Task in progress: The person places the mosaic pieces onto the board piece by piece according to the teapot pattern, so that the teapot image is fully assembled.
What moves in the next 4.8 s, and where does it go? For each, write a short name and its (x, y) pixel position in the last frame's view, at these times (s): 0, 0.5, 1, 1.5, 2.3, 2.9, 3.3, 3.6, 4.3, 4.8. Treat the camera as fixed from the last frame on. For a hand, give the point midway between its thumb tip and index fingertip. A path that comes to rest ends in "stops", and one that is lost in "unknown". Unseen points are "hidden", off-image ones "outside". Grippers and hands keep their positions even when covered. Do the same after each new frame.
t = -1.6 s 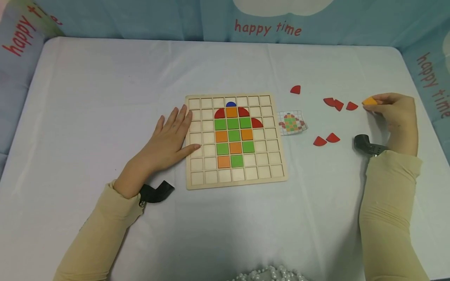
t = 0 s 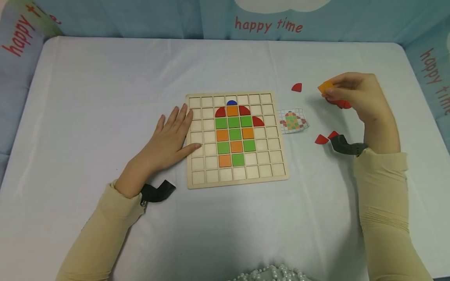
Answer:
orange square tile: (326, 87) (309, 93) (283, 114) (254, 150) (251, 158) stops
right hand: (325, 87) (308, 92) (280, 113) (252, 148) (257, 146) (319, 94) (333, 94) (334, 94) (330, 98) (327, 99)

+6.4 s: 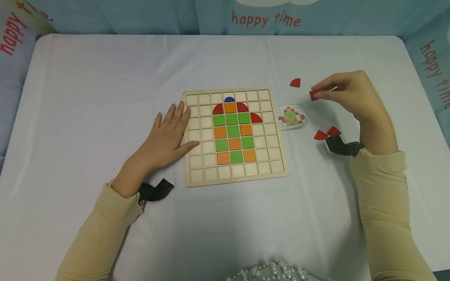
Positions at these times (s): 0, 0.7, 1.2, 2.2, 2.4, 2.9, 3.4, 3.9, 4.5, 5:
red quarter-circle tile: (314, 95) (276, 122) (270, 128) stops
red quarter-circle tile: (340, 99) (340, 99) (340, 99) hidden hidden (340, 97) (340, 96) (340, 99) (337, 93) (316, 102)
right hand: (311, 92) (274, 119) (268, 126) (311, 94) (326, 91) (338, 91) (338, 95) (336, 99) (333, 94) (316, 101)

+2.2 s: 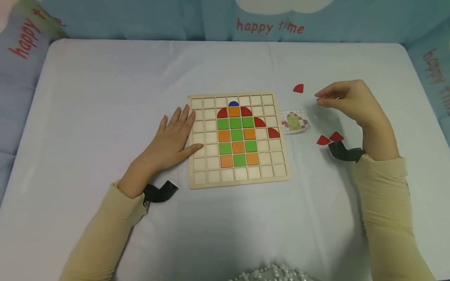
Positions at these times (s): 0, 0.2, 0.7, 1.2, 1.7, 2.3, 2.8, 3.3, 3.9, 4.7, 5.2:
red quarter-circle tile: hidden hidden (343, 102) (343, 101) (342, 104) (340, 99) (319, 107) (292, 126) (275, 145) stops
right hand: (314, 99) (328, 97) (341, 97) (340, 100) (339, 104) (335, 99) (318, 106) (291, 125) (274, 142) (289, 130) (277, 146)

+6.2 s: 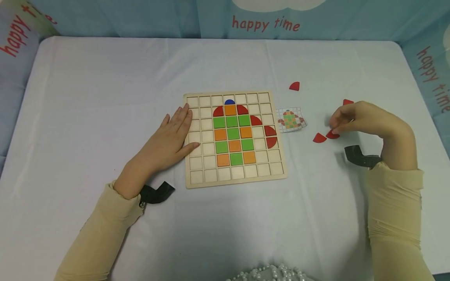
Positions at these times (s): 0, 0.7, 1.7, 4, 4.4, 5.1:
red quarter-circle tile: (332, 135) (331, 134) (325, 124) (261, 156) stops
right hand: (331, 129) (330, 135) (321, 129) (271, 145) (315, 107) (347, 98)

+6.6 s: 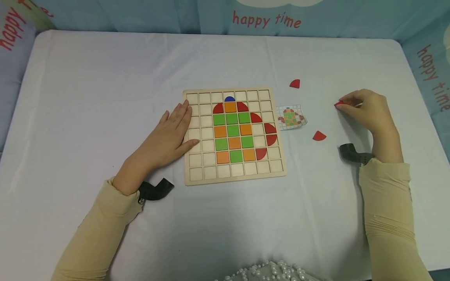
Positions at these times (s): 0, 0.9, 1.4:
red quarter-circle tile: (339, 104) (345, 98) (304, 89)
right hand: (338, 102) (344, 97) (302, 85)

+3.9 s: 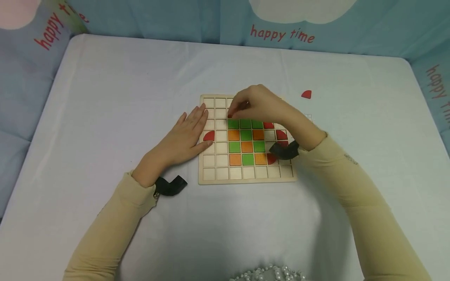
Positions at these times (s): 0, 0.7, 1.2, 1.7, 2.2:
right hand: (227, 116) (308, 103) (322, 103) (307, 87) (306, 99)

